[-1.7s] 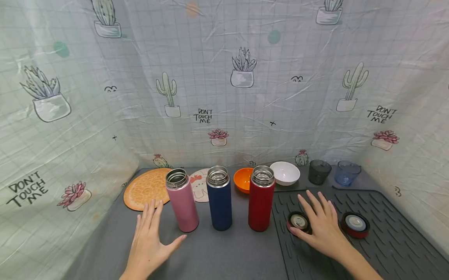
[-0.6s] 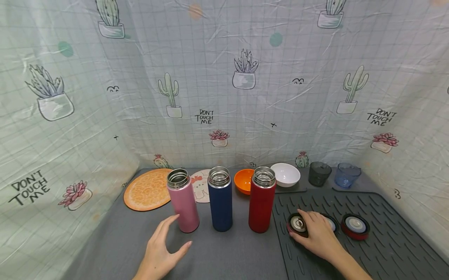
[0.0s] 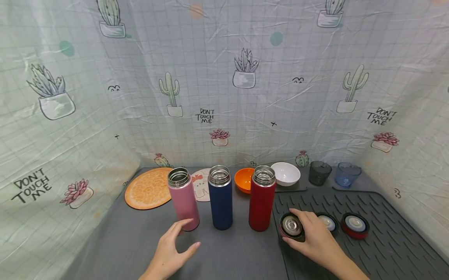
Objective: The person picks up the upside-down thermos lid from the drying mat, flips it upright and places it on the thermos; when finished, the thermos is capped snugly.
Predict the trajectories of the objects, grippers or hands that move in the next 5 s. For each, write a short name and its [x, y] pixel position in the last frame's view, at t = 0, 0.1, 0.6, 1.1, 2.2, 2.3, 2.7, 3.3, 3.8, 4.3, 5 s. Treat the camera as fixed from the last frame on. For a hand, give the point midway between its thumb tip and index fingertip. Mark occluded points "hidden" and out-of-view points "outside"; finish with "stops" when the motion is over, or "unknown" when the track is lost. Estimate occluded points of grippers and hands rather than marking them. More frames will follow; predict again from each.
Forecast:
pink thermos lid with steel top: [292, 226] [290, 226] [275, 225] [256, 222] [237, 219] [236, 217] [237, 216] [243, 220] [239, 215] [211, 207] [182, 183]
left hand: [195, 231] [198, 231] [221, 226] [241, 224] [234, 217] [233, 215] [233, 217] [240, 225] [223, 220] [174, 188] [179, 190]
right hand: [286, 226] [284, 226] [269, 225] [250, 224] [235, 222] [235, 223] [237, 216] [238, 219] [233, 215] [207, 206] [177, 182]

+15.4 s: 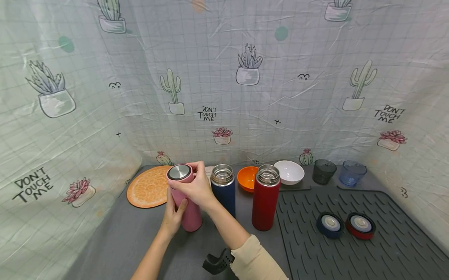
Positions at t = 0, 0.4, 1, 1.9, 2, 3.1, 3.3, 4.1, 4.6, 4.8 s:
left hand: [179, 188] [179, 188] [180, 189] [179, 188] [179, 189] [179, 188] [179, 189] [180, 190] [167, 193] [161, 200]
right hand: [177, 173] [177, 173] [178, 171] [179, 171] [177, 173] [177, 171] [177, 173] [189, 193] [235, 222] [258, 224]

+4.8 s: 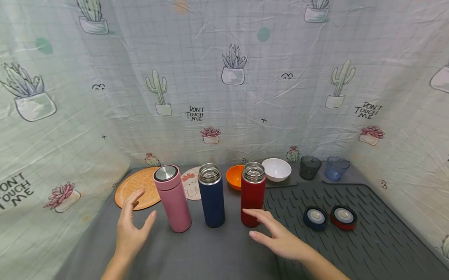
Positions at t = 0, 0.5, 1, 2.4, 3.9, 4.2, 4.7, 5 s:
navy blue thermos lid: [315, 218] [315, 218] [314, 217] [254, 227] [231, 222] [230, 221] [218, 182] [210, 166]
left hand: [147, 202] [185, 218] [203, 224] [231, 220] [226, 223] [224, 218] [199, 184] [204, 180]
right hand: [244, 221] [297, 201] [306, 215] [246, 227] [224, 220] [226, 218] [215, 181] [207, 165]

